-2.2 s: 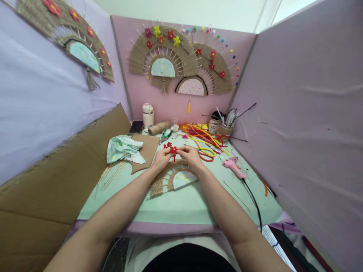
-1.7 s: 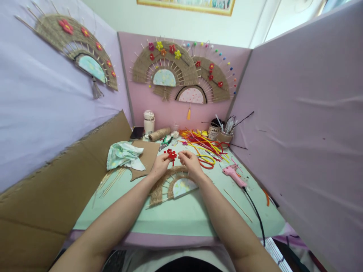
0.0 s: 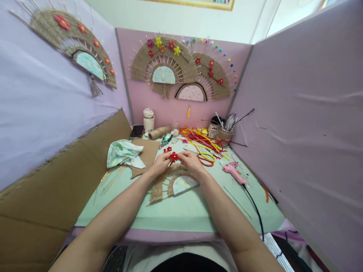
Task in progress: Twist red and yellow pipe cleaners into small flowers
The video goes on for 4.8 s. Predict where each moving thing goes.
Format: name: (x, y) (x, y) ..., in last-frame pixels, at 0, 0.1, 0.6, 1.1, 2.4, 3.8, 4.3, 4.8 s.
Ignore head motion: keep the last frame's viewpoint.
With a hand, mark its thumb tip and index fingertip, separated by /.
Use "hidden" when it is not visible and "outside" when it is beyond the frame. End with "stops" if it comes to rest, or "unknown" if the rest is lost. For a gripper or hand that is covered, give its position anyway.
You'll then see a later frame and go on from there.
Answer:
red pipe cleaner flower: (173, 157) (173, 157) (171, 151) stops
small red-handled scissors: hidden hidden (195, 159) (195, 159) (195, 159) (178, 155) (181, 159) (180, 161)
left hand: (175, 157)/(175, 162) (176, 157)/(175, 162) (173, 152)/(173, 153) (173, 152)/(175, 151) (170, 151)/(166, 147) (167, 149)/(163, 147) (169, 152)/(168, 149) (171, 154)/(170, 153)
right hand: (177, 153)/(177, 158) (177, 153)/(177, 158) (177, 154)/(177, 156) (172, 159)/(172, 160) (204, 144)/(203, 143) (177, 158)/(176, 152) (181, 159)/(179, 153) (179, 161)/(177, 155)

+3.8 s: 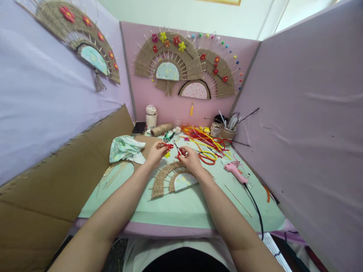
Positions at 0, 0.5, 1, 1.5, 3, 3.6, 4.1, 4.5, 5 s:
red pipe cleaner flower: (169, 147) (170, 148) (171, 148) (172, 147) (172, 148) (172, 148) (172, 148) (172, 147) (178, 154)
small red-handled scissors: (180, 152) (183, 156) (182, 158) (180, 159) (178, 160) (179, 159) (179, 159) (189, 151) (188, 153)
left hand: (169, 145)/(166, 144) (171, 149)/(170, 146) (173, 151)/(171, 149) (172, 150)/(171, 148) (175, 153)/(171, 147) (174, 152)/(170, 146) (174, 152)/(170, 146) (173, 151)/(169, 144) (179, 157)/(178, 151)
right hand: (179, 156)/(178, 149) (183, 156)/(180, 150) (181, 158)/(179, 152) (176, 161)/(177, 159) (173, 164)/(175, 163) (173, 163)/(176, 163) (172, 162)/(177, 164) (182, 152)/(187, 152) (183, 153)/(187, 152)

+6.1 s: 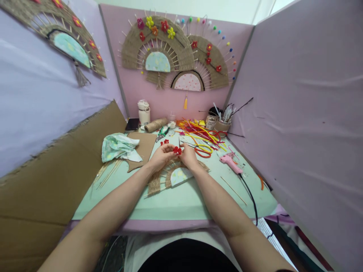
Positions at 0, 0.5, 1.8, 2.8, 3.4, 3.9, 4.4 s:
red pipe cleaner flower: (178, 150) (177, 161) (178, 163) (174, 149) stops
left hand: (177, 153)/(175, 149) (173, 161)/(178, 158) unknown
right hand: (179, 153)/(179, 147) (179, 148)/(183, 146) (186, 146)/(185, 146) (177, 147)/(177, 149) (175, 149)/(175, 149) stops

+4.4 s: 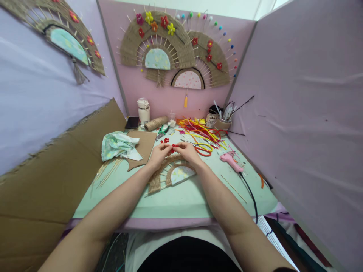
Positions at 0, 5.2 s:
red pipe cleaner flower: (172, 149) (166, 142)
left hand: (173, 146)/(173, 147) (161, 139)/(161, 141)
right hand: (174, 147)/(174, 148) (222, 127)/(226, 125)

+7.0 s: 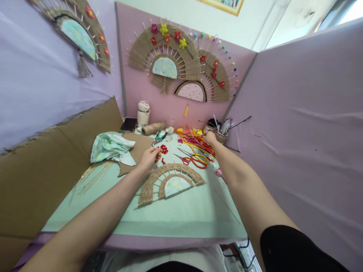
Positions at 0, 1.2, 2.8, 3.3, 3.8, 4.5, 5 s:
long red pipe cleaner: hidden hidden (192, 123) (179, 117) (177, 133) (177, 139) (167, 147)
right hand: (203, 137)/(202, 137) (200, 146)/(194, 141) (206, 150)/(207, 146) unknown

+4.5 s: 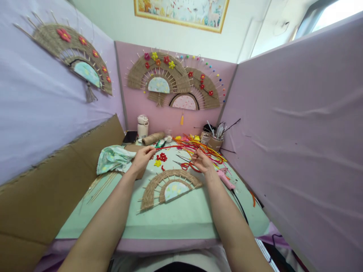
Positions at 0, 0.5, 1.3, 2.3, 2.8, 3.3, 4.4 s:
long red pipe cleaner: (173, 147) (164, 154) (168, 152) (161, 177) (159, 180) stops
left hand: (156, 150)/(157, 152) (142, 143)/(145, 144) (153, 172)/(162, 179) (175, 161)/(175, 163) (175, 163)/(175, 162) (176, 161)/(173, 163) (173, 163)/(172, 165)
right hand: (197, 149)/(199, 150) (187, 172)/(184, 169) (206, 151)/(206, 151) (179, 158)/(177, 155) (174, 161)/(173, 157) (174, 161)/(170, 160) (176, 163)/(171, 161)

